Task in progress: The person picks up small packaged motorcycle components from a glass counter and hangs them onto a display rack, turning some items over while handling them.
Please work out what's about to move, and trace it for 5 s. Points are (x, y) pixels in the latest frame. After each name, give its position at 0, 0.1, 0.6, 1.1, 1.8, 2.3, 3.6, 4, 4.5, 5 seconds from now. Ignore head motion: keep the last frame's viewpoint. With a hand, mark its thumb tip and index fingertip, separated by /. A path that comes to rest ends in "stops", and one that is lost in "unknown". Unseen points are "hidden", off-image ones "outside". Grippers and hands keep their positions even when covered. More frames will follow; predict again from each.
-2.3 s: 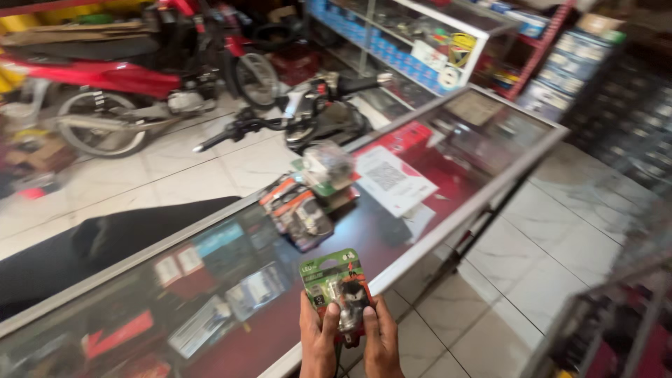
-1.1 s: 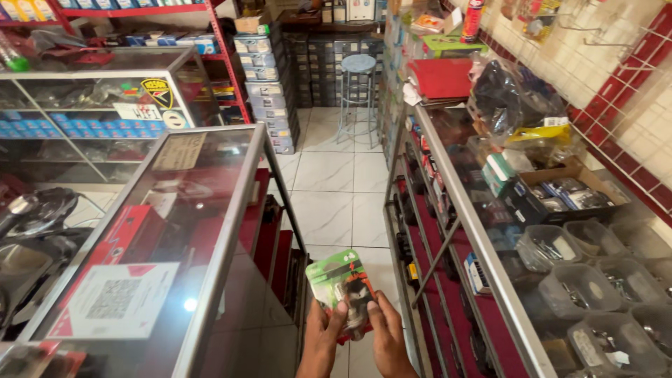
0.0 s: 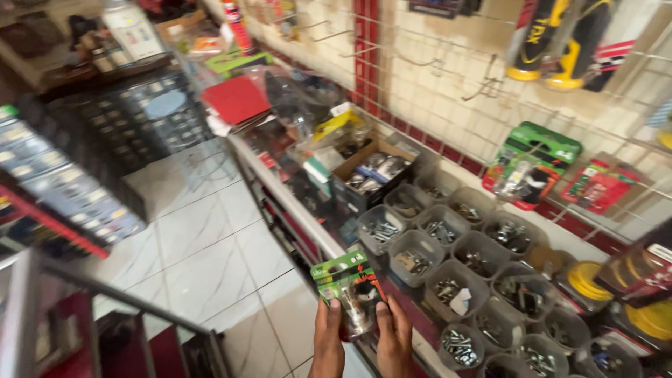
green LED bulb blister pack: (351, 295) (360, 286) (415, 251) (467, 207) (495, 185) (507, 178) (503, 176) (510, 184) stops
left hand: (333, 299)/(338, 279) (343, 288)/(345, 269) (396, 233)/(407, 230) (473, 158)/(477, 153) (512, 140)/(510, 128) (510, 138)/(507, 128) (485, 160)/(481, 150) (459, 188)/(450, 159) (404, 252)/(390, 220) (306, 313)/(282, 286)
right hand: (382, 302)/(378, 288) (390, 299)/(384, 284) (429, 258)/(426, 252) (484, 205)/(477, 198) (511, 181)/(513, 175) (520, 179)/(530, 172) (509, 192)/(542, 179) (472, 213)/(505, 190) (406, 271)/(421, 242) (315, 314)/(317, 285)

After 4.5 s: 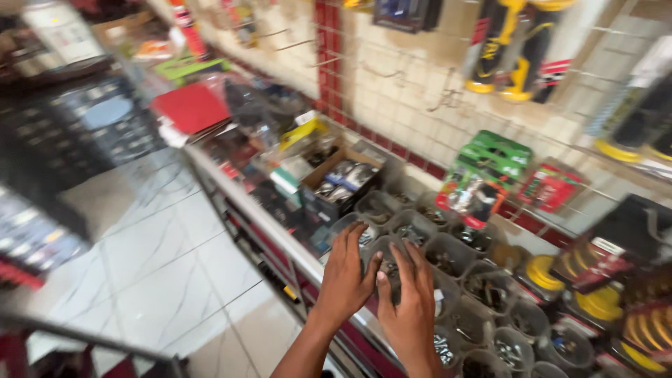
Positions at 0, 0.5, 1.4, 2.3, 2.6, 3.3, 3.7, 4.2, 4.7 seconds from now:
left hand: (379, 255)/(364, 225) (286, 322)/(260, 297) outside outside unknown
right hand: (381, 273)/(395, 244) (295, 322)/(296, 293) outside outside outside outside outside outside outside

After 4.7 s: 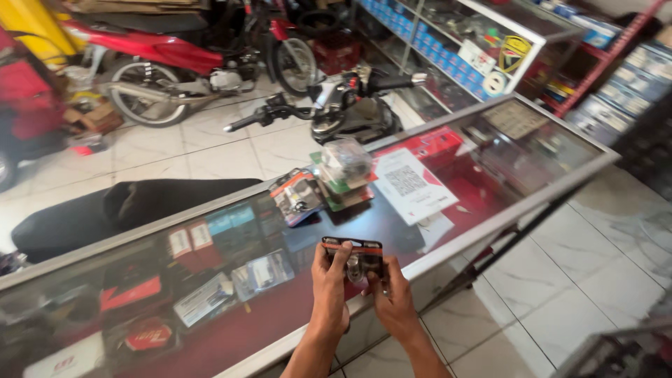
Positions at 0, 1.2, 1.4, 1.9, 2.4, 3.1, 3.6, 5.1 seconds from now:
black and orange Osram bulb pack: (354, 261) (566, 369) outside outside outside outside hidden hidden
left hand: (346, 243)/(343, 250) (569, 348)/(564, 354) outside outside outside outside unknown
right hand: (369, 271)/(370, 266) outside/(582, 368) outside outside outside outside unknown

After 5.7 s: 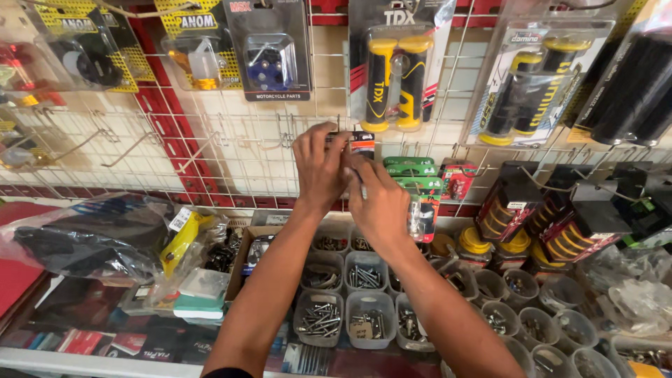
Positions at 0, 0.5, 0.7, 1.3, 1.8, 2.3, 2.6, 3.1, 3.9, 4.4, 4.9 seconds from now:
left hand: (343, 158)/(347, 135) (346, 148)/(351, 133) (345, 144)/(351, 132) (347, 146)/(349, 130) (381, 205)/(377, 193) (395, 222)/(394, 206) (394, 228)/(392, 210) (392, 273)/(384, 251) outside outside unknown
right hand: (351, 172)/(353, 157) (353, 170)/(352, 157) (350, 170)/(352, 156) (365, 201)/(368, 178) (435, 232)/(440, 217) (430, 238)/(432, 223) (436, 242)/(438, 226) (425, 289)/(424, 270) outside outside outside

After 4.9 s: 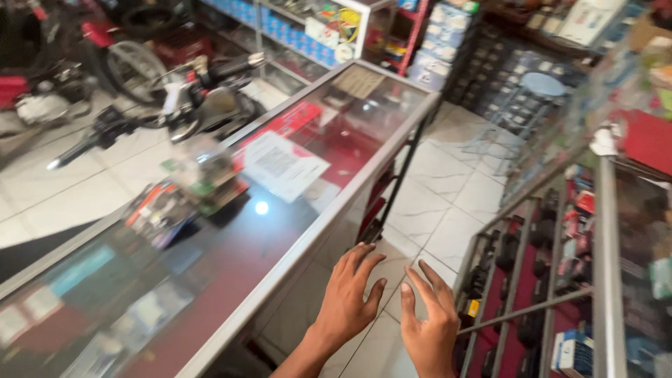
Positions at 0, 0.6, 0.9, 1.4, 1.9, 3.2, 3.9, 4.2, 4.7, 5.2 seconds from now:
black and orange Osram bulb pack: (164, 213) (164, 213) (164, 213) (164, 213) (185, 271) (180, 263) (209, 309) (269, 300) (366, 262) (465, 260)
left hand: (383, 282)/(381, 256) (262, 299)/(246, 274) (234, 299)/(215, 278) (215, 295)/(185, 278) (203, 296)/(172, 283) (179, 275)/(153, 282) (190, 330)/(167, 324) (246, 312)/(258, 309) (353, 263)/(359, 270) (450, 252)/(455, 256)
right hand: (404, 287)/(408, 269) (282, 302)/(277, 282) (255, 296)/(249, 280) (224, 277)/(214, 261) (204, 273)/(193, 257) (190, 270)/(181, 258) (248, 317)/(236, 299) (298, 328)/(292, 287) (381, 254)/(373, 259) (477, 256)/(468, 257)

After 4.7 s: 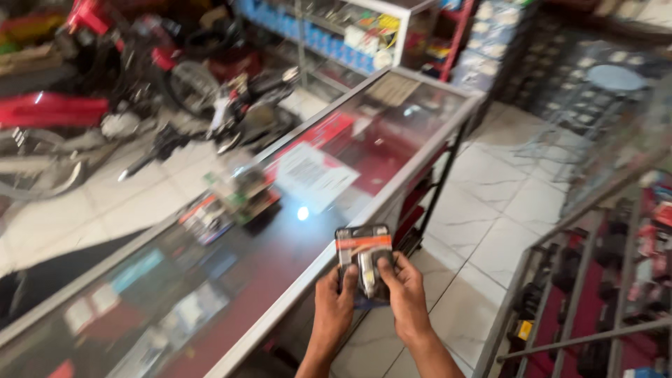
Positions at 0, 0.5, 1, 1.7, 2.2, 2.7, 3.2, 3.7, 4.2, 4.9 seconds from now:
black and orange Osram bulb pack: (365, 266) (470, 267) (625, 316) outside outside outside outside outside outside outside
left hand: (354, 266)/(362, 273) (455, 258)/(462, 263) (601, 295)/(597, 308) outside outside outside unknown
right hand: (382, 258)/(375, 262) (483, 263)/(475, 264) (640, 315)/(628, 303) outside outside outside unknown

